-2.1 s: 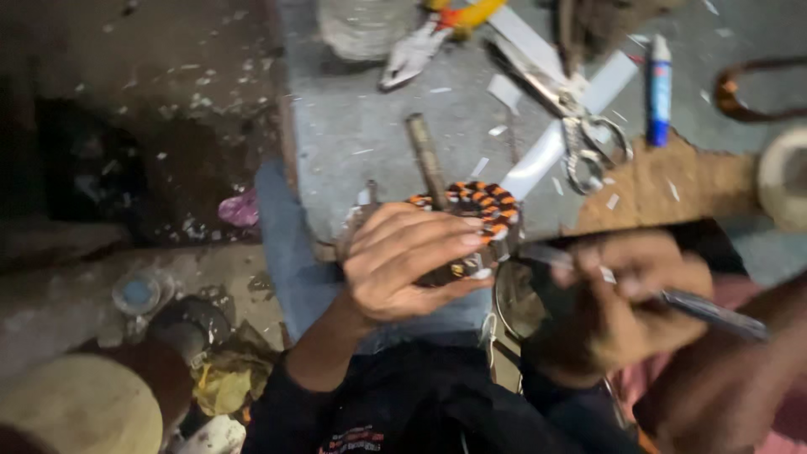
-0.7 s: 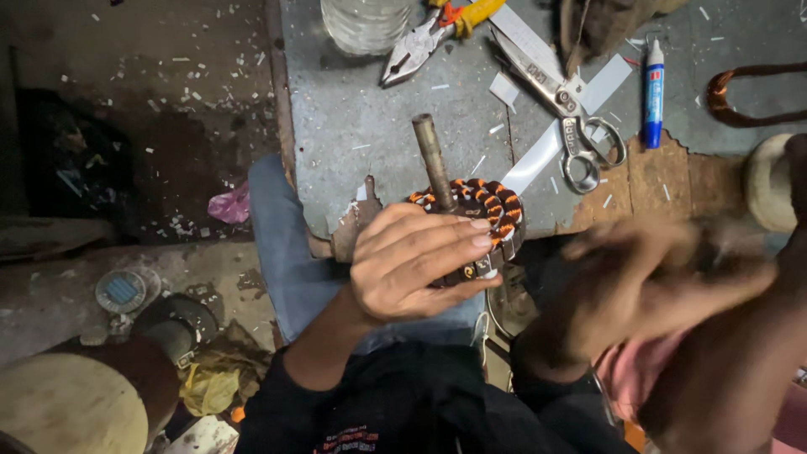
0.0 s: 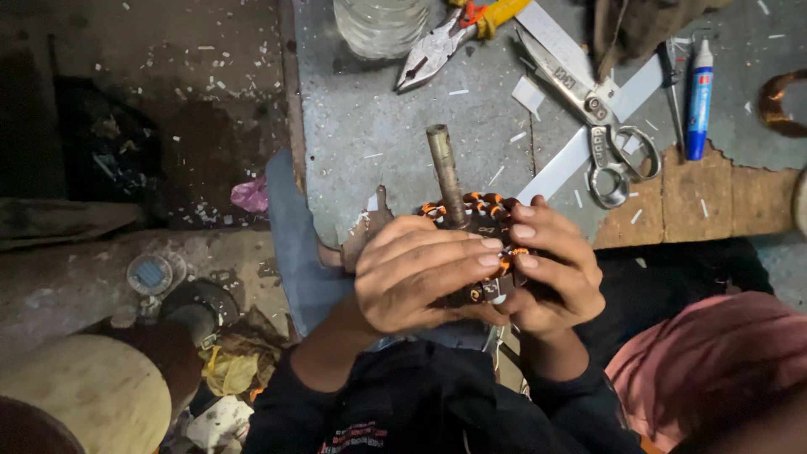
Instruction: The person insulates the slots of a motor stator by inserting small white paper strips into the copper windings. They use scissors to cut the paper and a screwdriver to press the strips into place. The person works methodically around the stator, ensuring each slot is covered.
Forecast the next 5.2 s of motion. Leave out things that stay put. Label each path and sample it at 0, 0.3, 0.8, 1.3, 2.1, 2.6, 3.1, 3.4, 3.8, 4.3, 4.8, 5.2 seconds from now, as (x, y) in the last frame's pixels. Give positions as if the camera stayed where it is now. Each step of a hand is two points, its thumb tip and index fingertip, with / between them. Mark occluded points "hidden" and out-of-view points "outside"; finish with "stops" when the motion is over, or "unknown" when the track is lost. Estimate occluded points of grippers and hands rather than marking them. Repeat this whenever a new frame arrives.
copper-wound motor stator with shaft: (477, 246) (476, 247) (471, 251) (452, 209) (477, 209) (480, 221) (480, 221) (477, 221) (473, 217) (477, 215) (458, 169) (450, 167)
black-handled screwdriver: (672, 88) (672, 88) (672, 88) (672, 88) (774, 178) (711, 242) (700, 245) (657, 302) (705, 233) (663, 312) (725, 84) (687, 89)
small white paper piece: (499, 299) (502, 297) (491, 275) hidden hidden hidden hidden hidden hidden hidden hidden hidden
left hand: (499, 317)/(490, 264) (506, 314)/(493, 262) (504, 312)/(483, 258) (472, 238)/(429, 171) (495, 259)/(480, 182) (505, 273)/(492, 192) (503, 264)/(493, 197) (495, 246)/(489, 196) (494, 244)/(485, 195) (501, 240)/(491, 190) (488, 173)/(492, 127) (476, 154)/(459, 73)
right hand: (503, 310)/(523, 254) (508, 301)/(527, 257) (495, 293)/(517, 252) (629, 168)/(654, 129) (723, 171)/(751, 167) (650, 252)/(696, 238) (594, 238)/(660, 247) (588, 272)/(647, 280) (656, 241)/(701, 225) (583, 263)/(614, 276) (734, 135)/(782, 109) (717, 147)/(747, 126)

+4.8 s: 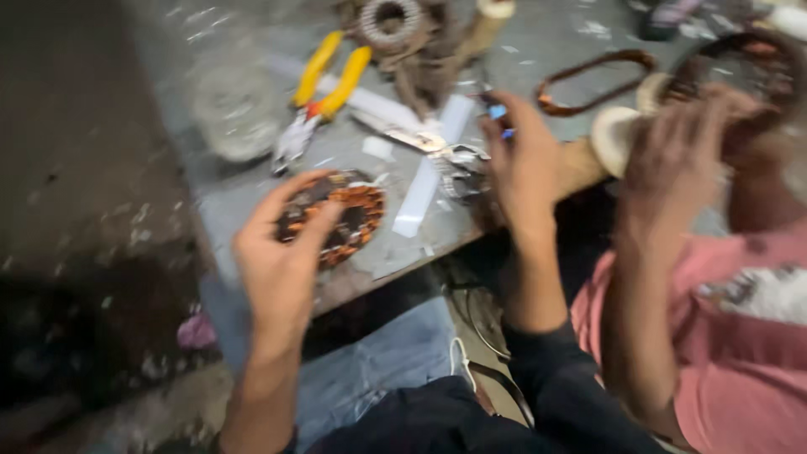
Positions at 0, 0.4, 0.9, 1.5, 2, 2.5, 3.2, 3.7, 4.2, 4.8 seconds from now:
black-handled screwdriver: (489, 101) (480, 113) stops
large steel scissors: (431, 145) (431, 145) (435, 149) (553, 223) (454, 317) (437, 298) (482, 268) (469, 288) (455, 296) (463, 172)
long white paper strip: (432, 166) (432, 166) (432, 166) (449, 198) (423, 196) (439, 181) (435, 181) (440, 182) (446, 181) (443, 174)
left hand: (336, 206)/(325, 177) (319, 196)/(285, 154) (431, 279)/(422, 232) (435, 282)/(441, 262) (395, 252)/(386, 229) (387, 254)/(371, 231) (380, 249)/(372, 229) (384, 251)/(367, 226) (386, 256)/(371, 233) (400, 276)/(397, 259)
right hand: (486, 125)/(498, 101) (495, 136)/(502, 118) (467, 193)/(448, 149) (515, 252)/(550, 210) (449, 366)/(447, 308) (437, 333)/(431, 293) (674, 88)/(669, 102) (664, 99)/(660, 115) (637, 87)/(666, 79) (483, 188)/(471, 129)

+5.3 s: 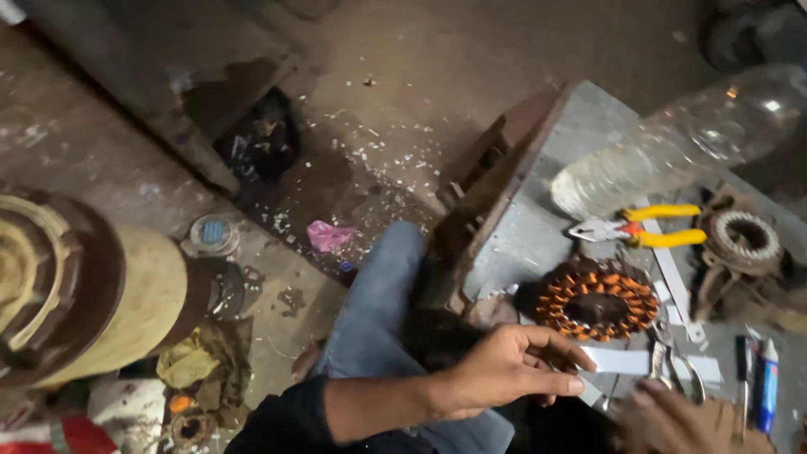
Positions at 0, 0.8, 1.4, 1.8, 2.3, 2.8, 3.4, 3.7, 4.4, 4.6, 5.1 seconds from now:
copper-wound motor stator with shaft: (595, 300) (578, 286) (590, 322) (597, 322) (599, 321) (598, 329) (599, 331) (594, 334) (567, 337) (569, 337) (557, 342)
small white paper piece: (588, 392) (625, 408) (616, 357) (627, 351) (617, 352) (623, 358) (629, 354) (614, 358) (586, 363) (587, 364) (578, 359)
left hand: (575, 386)/(587, 368) (610, 287)/(614, 252) (599, 355)/(621, 307) (609, 349)/(635, 313) (610, 342)/(634, 315) (604, 352)/(638, 317) (604, 357)/(633, 324) (599, 360)/(628, 325) (585, 384)/(598, 342) (587, 381)/(597, 339) (571, 387)/(587, 339)
right hand: (646, 414)/(649, 382) (623, 409)/(657, 415) (609, 353)/(626, 363) (617, 358)/(636, 348) (603, 367)/(622, 351) (614, 380)/(628, 354) (620, 366)/(637, 348) (609, 377)/(621, 360) (585, 368)/(601, 352) (588, 367)/(600, 349) (570, 365)/(607, 347)

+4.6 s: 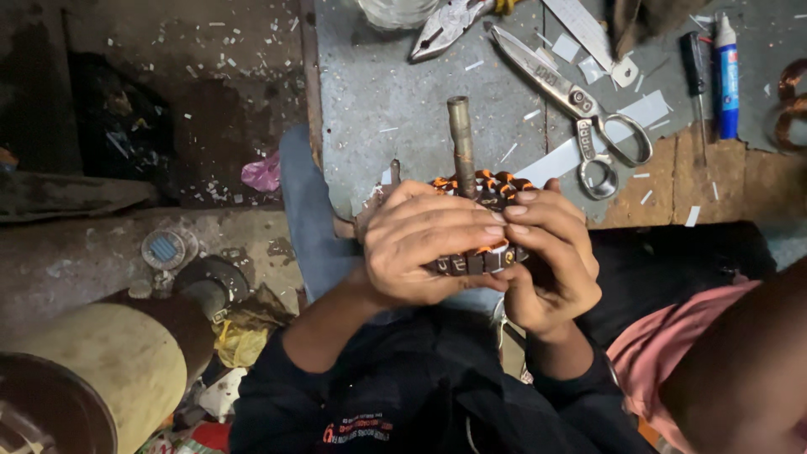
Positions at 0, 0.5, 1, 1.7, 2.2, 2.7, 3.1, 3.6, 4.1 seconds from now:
copper-wound motor stator with shaft: (479, 227) (454, 231) (422, 237) (425, 225) (432, 232) (432, 237) (421, 223) (414, 191) (446, 200)
black-handled screwdriver: (697, 91) (697, 91) (697, 91) (697, 91) (697, 91) (697, 91) (697, 91) (697, 91) (663, 123)
small white paper piece: (501, 256) (486, 259) (494, 274) (450, 251) (452, 258) (481, 258) (481, 251) hidden hidden
left hand: (505, 279)/(490, 230) (496, 290)/(480, 235) (459, 285)/(433, 222) (458, 274)/(450, 230) (461, 288)/(450, 241) (475, 279)/(458, 229) (453, 264)/(413, 180) (440, 221)/(419, 154) (463, 242)/(461, 174)
right hand: (499, 263)/(514, 224) (485, 267)/(510, 229) (497, 287)/(526, 254) (457, 272)/(472, 231) (452, 274)/(474, 238) (478, 270)/(501, 241) (477, 273)/(500, 235) (642, 190)/(657, 169) (663, 162)/(675, 161)

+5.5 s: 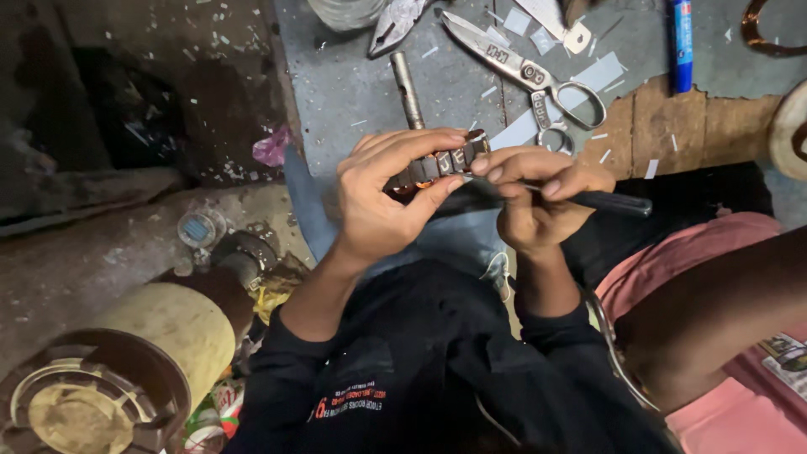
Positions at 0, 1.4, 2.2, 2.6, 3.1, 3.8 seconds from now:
copper-wound motor stator with shaft: (435, 163) (423, 121) (411, 114) stops
black-handled screwdriver: (567, 195) (649, 37) (636, 15) stops
large steel scissors: (535, 76) (535, 76) (552, 87) (610, 159) (510, 246) (494, 218)
long white paper strip: (552, 105) (552, 105) (552, 105) (521, 140) (512, 124) (528, 123)
left hand: (456, 180)/(450, 143) (445, 114)/(445, 75) (473, 210)/(480, 179) (478, 216)/(491, 199) (468, 174)/(462, 153) (448, 174)/(438, 145)
right hand: (507, 182)/(557, 179) (653, 85)/(680, 53) (573, 161)/(599, 84) (603, 197)/(678, 162) (500, 262)/(528, 221) (478, 276)/(476, 201)

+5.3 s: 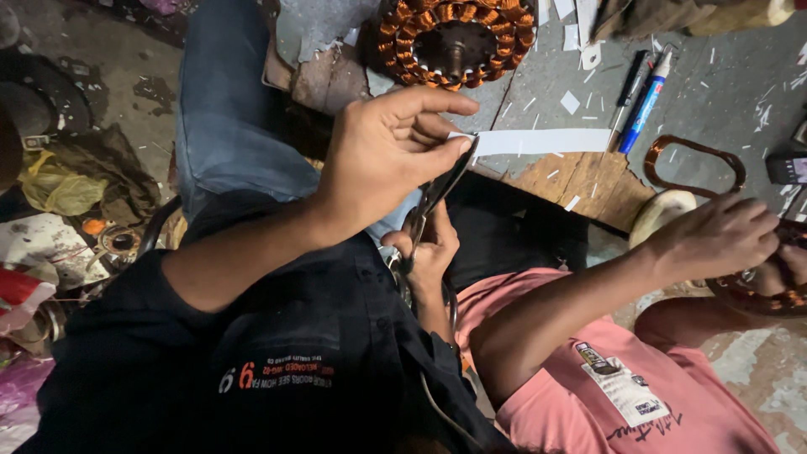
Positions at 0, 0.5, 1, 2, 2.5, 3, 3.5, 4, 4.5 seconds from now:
copper-wound motor stator with shaft: (456, 38) (456, 38) (456, 38) (456, 38) (456, 38) (456, 38) (475, 84) (464, 111) (484, 107)
large steel scissors: (426, 204) (486, 189) (429, 204) (546, 155) (540, 142) stops
long white paper strip: (536, 141) (537, 160) stops
small white paper piece: hidden (463, 137) (466, 139) (471, 176) (453, 190) (541, 258) (526, 236) (493, 225) (541, 213)
left hand: (463, 141)/(472, 104) (466, 143)/(472, 100) (466, 142)/(477, 104) (461, 178)/(467, 163) (447, 184)/(463, 162) (544, 165)/(586, 103) (532, 119)/(567, 67) (506, 165)/(543, 120) (521, 153)/(566, 102)
right hand: (379, 230)/(429, 178) (441, 231)/(483, 180) (379, 238)/(436, 181) (532, 202)/(606, 180) (525, 278)/(554, 238) (533, 268)/(550, 268) (522, 246)/(542, 240) (487, 238)/(508, 232) (526, 219)/(555, 219)

